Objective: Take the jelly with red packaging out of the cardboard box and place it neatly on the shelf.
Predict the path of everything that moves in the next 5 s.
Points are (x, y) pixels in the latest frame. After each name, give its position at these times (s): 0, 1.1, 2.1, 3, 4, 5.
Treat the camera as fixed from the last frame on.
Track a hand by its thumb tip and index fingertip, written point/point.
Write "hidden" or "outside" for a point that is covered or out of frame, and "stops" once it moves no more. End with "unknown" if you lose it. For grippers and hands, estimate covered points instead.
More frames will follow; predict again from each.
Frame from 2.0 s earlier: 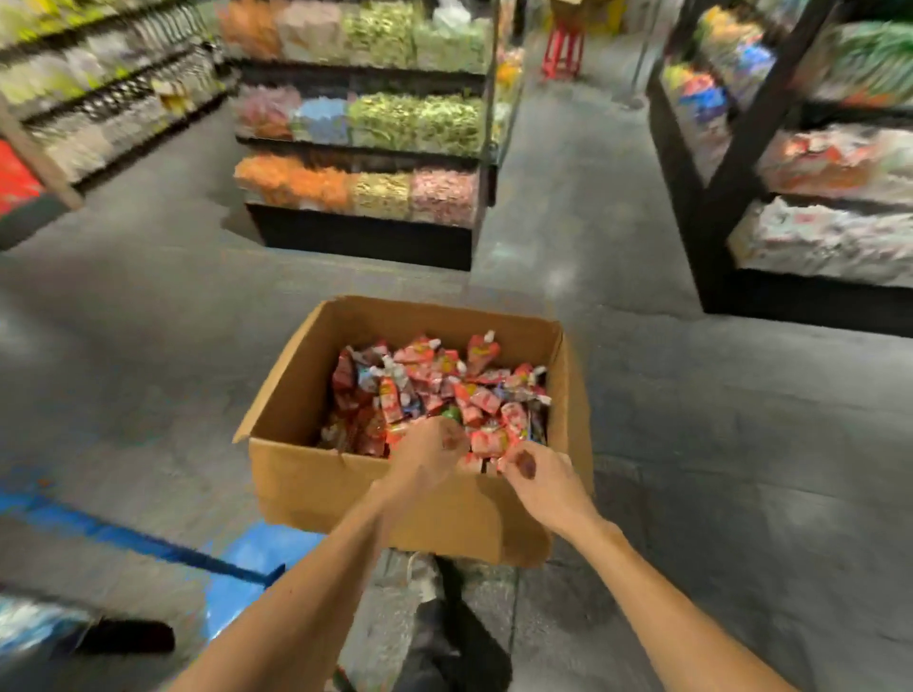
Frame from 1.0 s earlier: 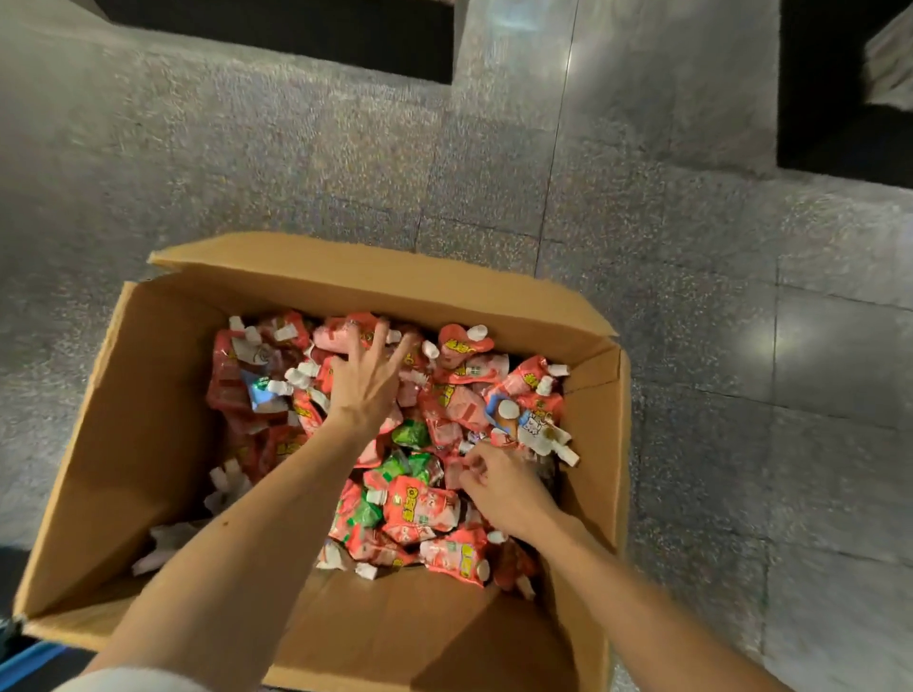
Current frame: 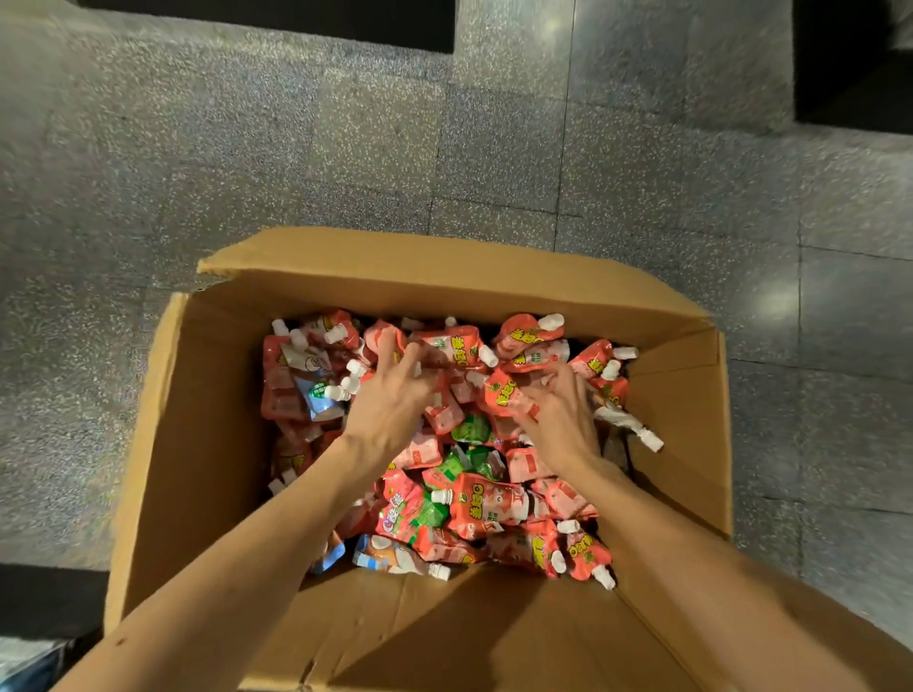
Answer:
red jelly pouch: (388, 344) (377, 431) hidden hidden hidden hidden
bunch of red jelly pouches: (514, 395) (489, 416) hidden hidden hidden hidden
left hand: (391, 412)/(411, 393) (386, 431)/(367, 420) unknown

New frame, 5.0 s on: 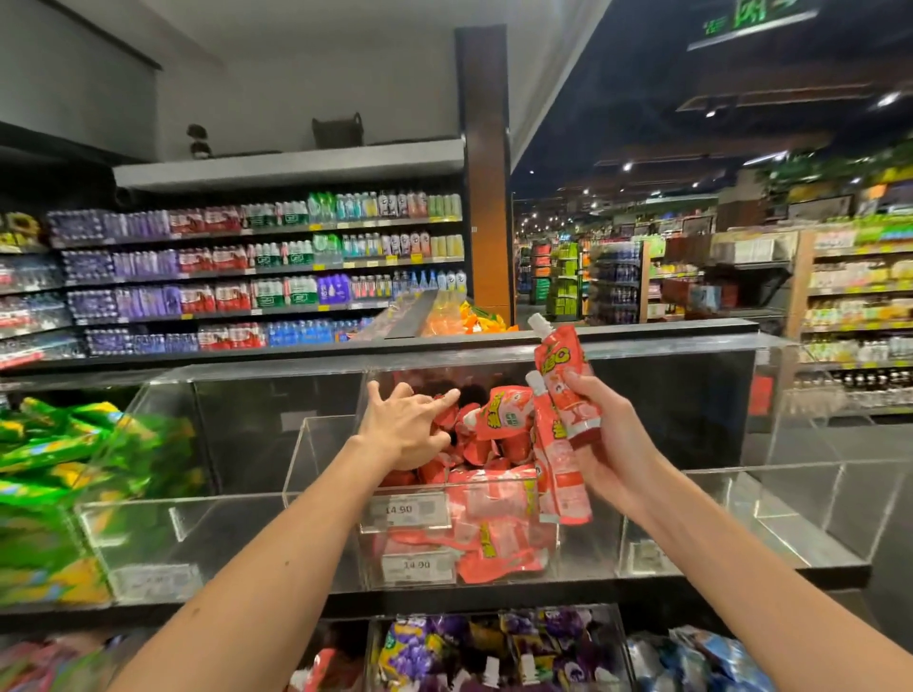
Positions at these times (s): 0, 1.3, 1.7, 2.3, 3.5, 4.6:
red jelly pouch: (437, 422) (465, 372) (516, 389) (539, 397) (436, 412) (443, 393)
bunch of red jelly pouches: (562, 421) (595, 370) (636, 389) (636, 405) (509, 415) (485, 389)
left hand: (442, 430)/(454, 387) (474, 395)/(472, 338) (497, 410)/(518, 372) (519, 409)/(539, 378) (419, 402)/(445, 379) (434, 408)/(431, 386)
right hand: (555, 375)/(532, 384) (597, 320)/(567, 327) (635, 343)/(605, 351) (633, 359)/(606, 368) (500, 367)/(485, 378) (498, 377)/(515, 361)

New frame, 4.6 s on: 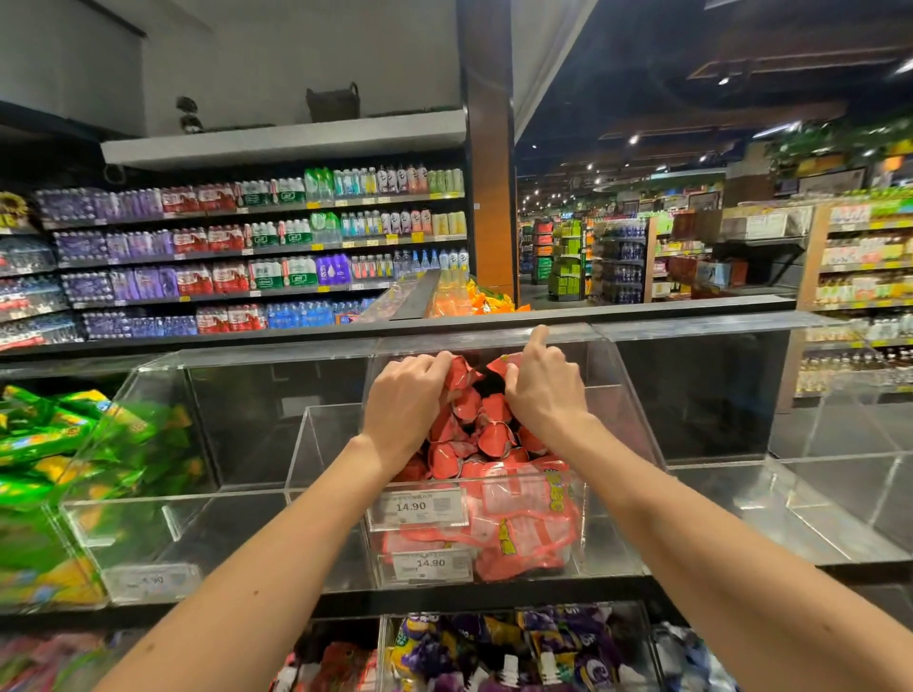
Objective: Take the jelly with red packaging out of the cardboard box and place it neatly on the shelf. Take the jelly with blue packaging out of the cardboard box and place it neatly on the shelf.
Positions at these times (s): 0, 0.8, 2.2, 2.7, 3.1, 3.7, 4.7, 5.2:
left hand: (446, 395)/(443, 370) (454, 395)/(465, 382) outside outside outside outside outside outside
right hand: (516, 361)/(534, 343) (498, 395)/(510, 370) unknown

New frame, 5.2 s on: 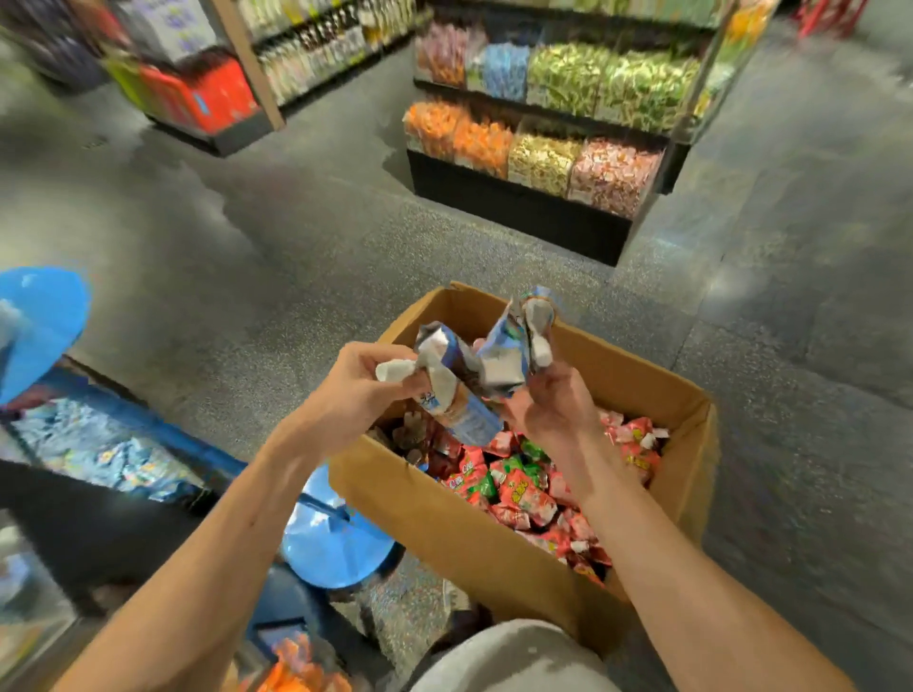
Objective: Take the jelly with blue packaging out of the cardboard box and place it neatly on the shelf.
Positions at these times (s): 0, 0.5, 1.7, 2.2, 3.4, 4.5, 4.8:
blue jelly pouches: (454, 385) (233, 665) outside outside outside outside outside
blue jelly pouches: (514, 347) (364, 469) outside outside outside outside outside
left hand: (438, 378)/(426, 387) (230, 590)/(250, 559) outside outside outside outside outside
right hand: (528, 327)/(493, 333) (339, 415)/(286, 458) outside outside outside outside outside

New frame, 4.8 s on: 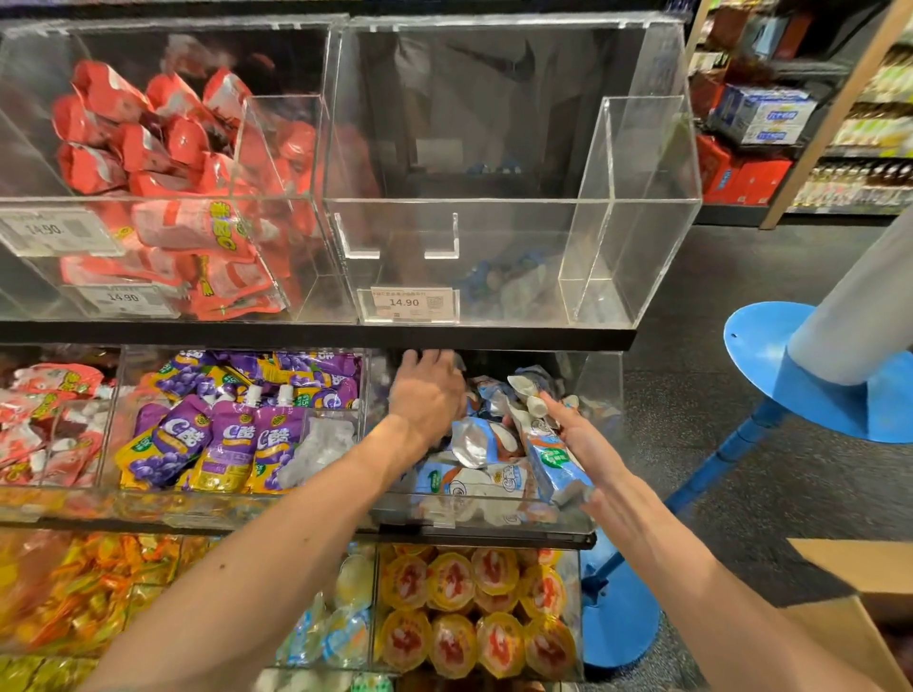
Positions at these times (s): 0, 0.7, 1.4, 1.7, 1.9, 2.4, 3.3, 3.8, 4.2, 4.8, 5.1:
blue jelly pouches: (474, 438) (474, 438) (466, 403) (467, 395) (466, 394) hidden hidden hidden hidden hidden hidden
blue jelly pouches: (549, 449) (536, 445) (547, 442) (542, 435) (536, 428) (543, 427) (571, 455) (589, 436) (569, 427) (557, 390) (554, 388)
left hand: (460, 383)/(449, 367) (408, 417)/(427, 365) (467, 413)/(463, 385) (473, 394)/(464, 373) (479, 390)/(464, 366) (495, 407)/(504, 373) (488, 442)/(479, 397) (527, 389)/(504, 345) (511, 400)/(526, 355) (541, 391)/(542, 371) (551, 381)/(543, 369)
right hand: (535, 398)/(508, 417) (522, 392)/(496, 419) (542, 395)/(534, 412) (530, 392)/(530, 416) (508, 379)/(513, 414) (509, 385)/(509, 409) (554, 432)/(546, 441) (585, 423)/(563, 407) (559, 395)/(583, 391) (552, 401)/(563, 390) (555, 411)/(559, 371)

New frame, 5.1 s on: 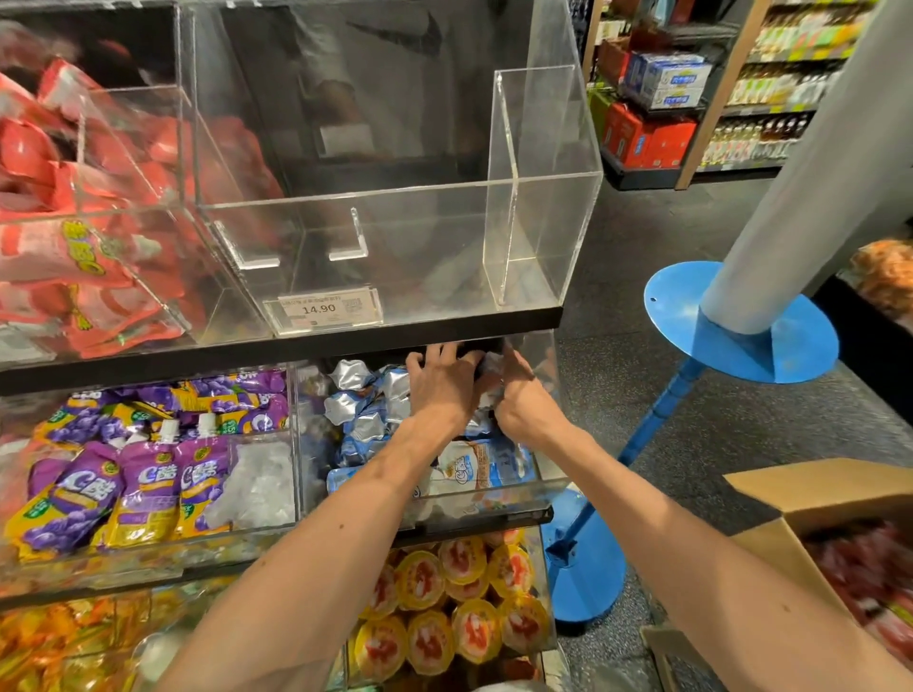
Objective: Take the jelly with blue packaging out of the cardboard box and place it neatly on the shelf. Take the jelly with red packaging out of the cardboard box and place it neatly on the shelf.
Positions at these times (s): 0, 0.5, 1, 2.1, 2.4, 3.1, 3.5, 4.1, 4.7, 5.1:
blue jelly pouches: (492, 374) (502, 401) hidden hidden hidden hidden hidden hidden hidden hidden
handful of red jelly pouches: hidden hidden outside outside outside outside (642, 644) outside outside outside
left hand: (491, 367)/(482, 355) (586, 444)/(587, 443) outside outside/(878, 593) outside/(912, 622) outside (688, 558)/(662, 649) outside outside outside
right hand: (497, 396)/(497, 355) (600, 488)/(585, 476) outside outside outside outside (633, 662)/(557, 556) outside outside outside

